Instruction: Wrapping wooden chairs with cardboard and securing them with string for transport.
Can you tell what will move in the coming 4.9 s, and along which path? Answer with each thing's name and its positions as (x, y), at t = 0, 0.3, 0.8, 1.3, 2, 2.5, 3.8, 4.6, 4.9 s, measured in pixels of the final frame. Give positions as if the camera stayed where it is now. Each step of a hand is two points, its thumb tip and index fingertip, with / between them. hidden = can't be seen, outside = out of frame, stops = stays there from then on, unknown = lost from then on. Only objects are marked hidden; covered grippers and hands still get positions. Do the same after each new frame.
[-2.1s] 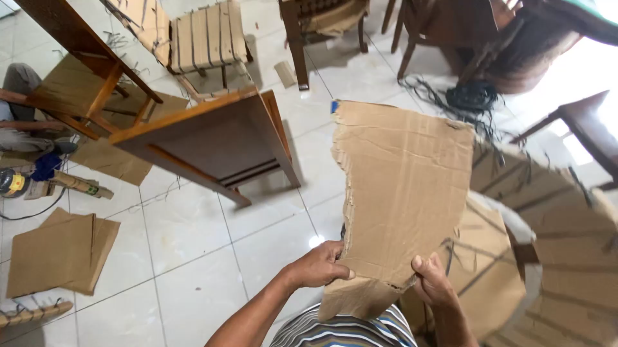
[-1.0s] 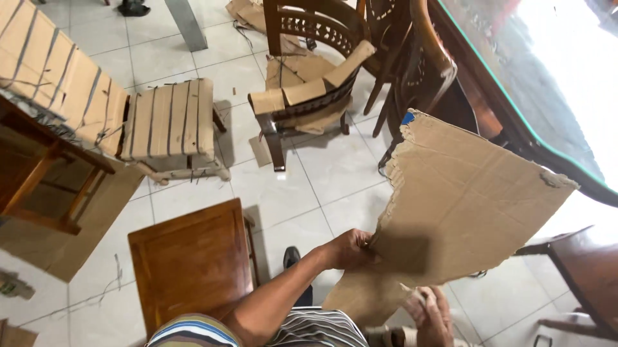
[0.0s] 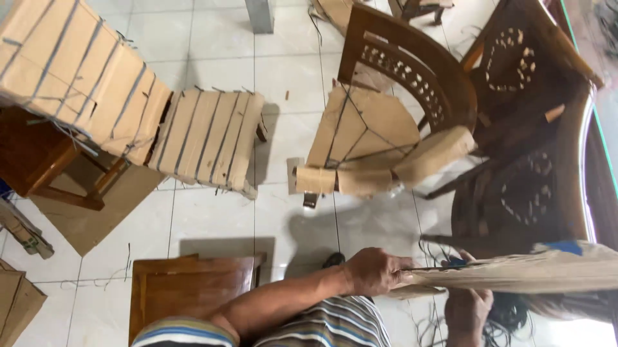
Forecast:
torn cardboard sheet with blue AQUA print: (502, 273) (460, 181) (404, 116) (425, 131) (352, 89) outside outside outside outside
left hand: (407, 276)/(416, 280) (357, 243)/(363, 234) (323, 165)/(297, 160) (320, 149)/(314, 153) (261, 65)/(254, 62) outside outside outside outside
right hand: (457, 276)/(464, 254) (439, 266)/(437, 248) (376, 180)/(383, 183) (374, 201)/(388, 185) (297, 139)/(290, 146) (240, 12)/(241, 12) outside/(335, 4) outside (351, 44)/(349, 50)

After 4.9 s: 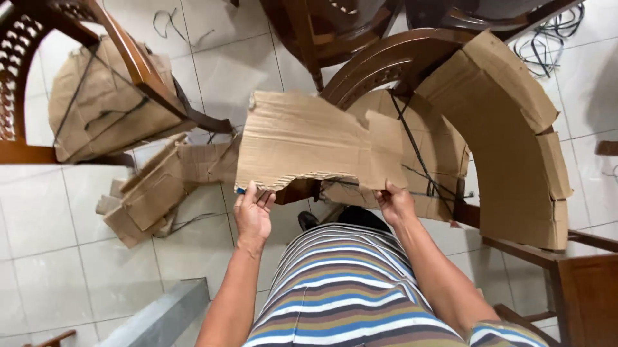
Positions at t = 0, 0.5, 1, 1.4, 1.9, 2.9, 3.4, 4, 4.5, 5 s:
torn cardboard sheet with blue AQUA print: (314, 143) (317, 147) (342, 152) (334, 153) (321, 139) (313, 146) (318, 142) (320, 143) (334, 167) (329, 186)
left hand: (250, 182)/(253, 187) (252, 179)/(227, 174) (298, 163)/(269, 145) (291, 160)/(284, 137) (305, 158)/(290, 153) (305, 159)/(289, 155) (309, 157)/(290, 151) (310, 157)/(289, 150) (303, 162)/(280, 152) (281, 171)/(276, 158)
right hand: (389, 180)/(387, 181) (373, 184)/(374, 184) (392, 195)/(392, 196) (380, 210)/(377, 212) (368, 213)/(375, 213) (340, 183)/(342, 185) (339, 171)/(339, 174) (364, 154)/(353, 161) (373, 190)/(374, 177) (388, 201)/(384, 209)

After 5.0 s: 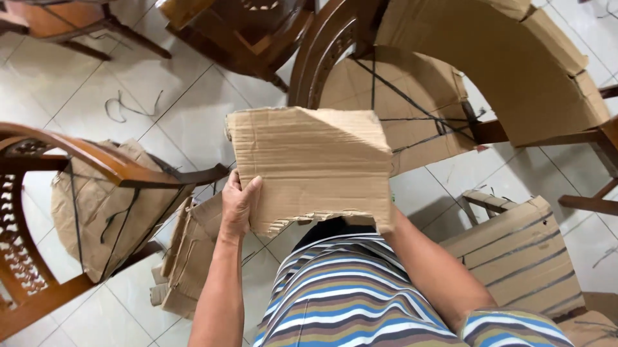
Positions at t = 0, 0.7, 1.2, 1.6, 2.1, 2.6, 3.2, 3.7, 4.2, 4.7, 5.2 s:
torn cardboard sheet with blue AQUA print: (311, 169) (311, 221) (324, 252) (289, 221) (285, 262) (262, 275) (239, 274) (259, 233) (292, 207) (262, 191) (274, 242)
small torn cardboard scrap: hidden hidden (352, 188) (503, 163) (387, 163) stops
left hand: (259, 177)/(250, 168) (284, 250)/(268, 186) (319, 254)/(315, 259) (265, 213)/(261, 219) (284, 268)/(260, 217) (226, 299)/(227, 264) (203, 273)/(194, 267) (215, 247)/(219, 244) (230, 232)/(209, 210) (212, 228)/(214, 220) (211, 231)/(205, 218)
right hand: (375, 154)/(375, 164) (341, 213)/(337, 211) (415, 194)/(420, 207) (533, 187)/(573, 181) (322, 258)/(321, 266) (290, 266)/(295, 268) (270, 263)/(269, 259) (293, 241)/(291, 236) (319, 220)/(320, 211) (349, 208)/(333, 218) (308, 256)/(313, 233)

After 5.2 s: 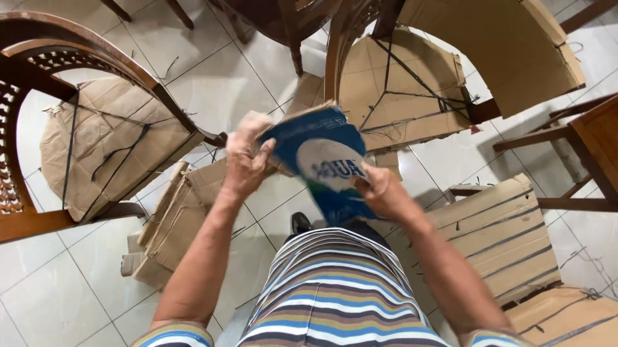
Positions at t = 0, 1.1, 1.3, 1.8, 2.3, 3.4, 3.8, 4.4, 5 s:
torn cardboard sheet with blue AQUA print: (323, 162) (326, 188) (320, 182) (346, 185) (340, 194) (364, 133) (346, 158) (347, 157) (345, 162)
left hand: (277, 135)/(278, 120) (327, 186)/(287, 165) (303, 183)/(287, 165) (339, 158)/(332, 153) (336, 150)/(327, 175) (285, 119)/(278, 112) (295, 116)/(314, 123) (305, 118)/(322, 128) (303, 119)/(319, 130)
right hand: (346, 186)/(351, 169) (366, 189)/(366, 183) (363, 188)/(357, 177) (363, 164)/(368, 174) (348, 191)/(346, 169) (424, 132)/(415, 149) (394, 156)/(384, 178) (386, 154)/(375, 178) (377, 162)/(367, 184)

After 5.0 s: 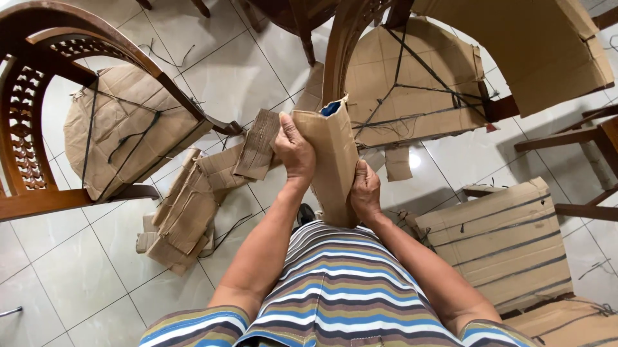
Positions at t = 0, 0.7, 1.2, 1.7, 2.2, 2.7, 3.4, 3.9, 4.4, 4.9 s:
torn cardboard sheet with blue AQUA print: (330, 159) (330, 176) (320, 148) (324, 143) (306, 149) (304, 146) (301, 146) (294, 152) (314, 152) (334, 146)
left hand: (286, 117)/(305, 127) (288, 143)/(300, 163) (280, 133)/(290, 148) (310, 133)/(308, 136) (316, 146)/(294, 146) (313, 144)/(290, 145) (318, 147)/(294, 146) (313, 150)/(297, 150) (311, 149)/(310, 155) (346, 143)/(326, 131)
right hand: (364, 160)/(353, 182) (348, 154)/(342, 179) (343, 131)/(340, 151) (338, 123)/(333, 131) (326, 145)/(321, 146) (316, 156)/(328, 151) (309, 159)/(326, 146) (314, 167)/(326, 147) (305, 167)/(324, 151) (284, 176)/(285, 162)

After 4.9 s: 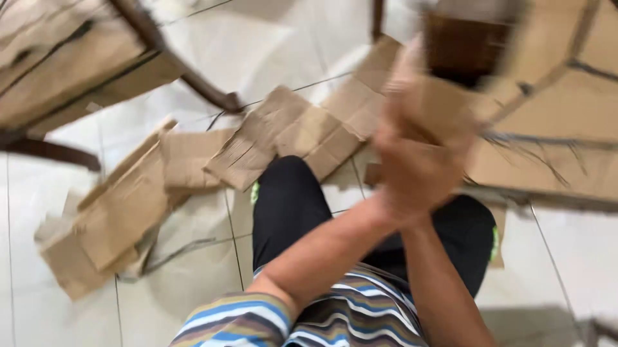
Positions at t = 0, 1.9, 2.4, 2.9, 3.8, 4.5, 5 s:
torn cardboard sheet with blue AQUA print: (436, 111) hidden hidden (499, 148) (399, 118) (337, 93) (349, 88)
long creased cardboard strip: (193, 159) (230, 154) (233, 188) stops
wide folded cardboard piece: (111, 217) (144, 182) (147, 199) stops
short black string: (217, 119) (217, 119) (220, 91) (202, 92) outside hidden hidden
left hand: (471, 120)/(424, 55) (236, 138)/(237, 139) (215, 141)/(205, 140) (257, 149)/(258, 153) (356, 115)/(344, 75) (378, 93)/(361, 90) (386, 90)/(365, 71)

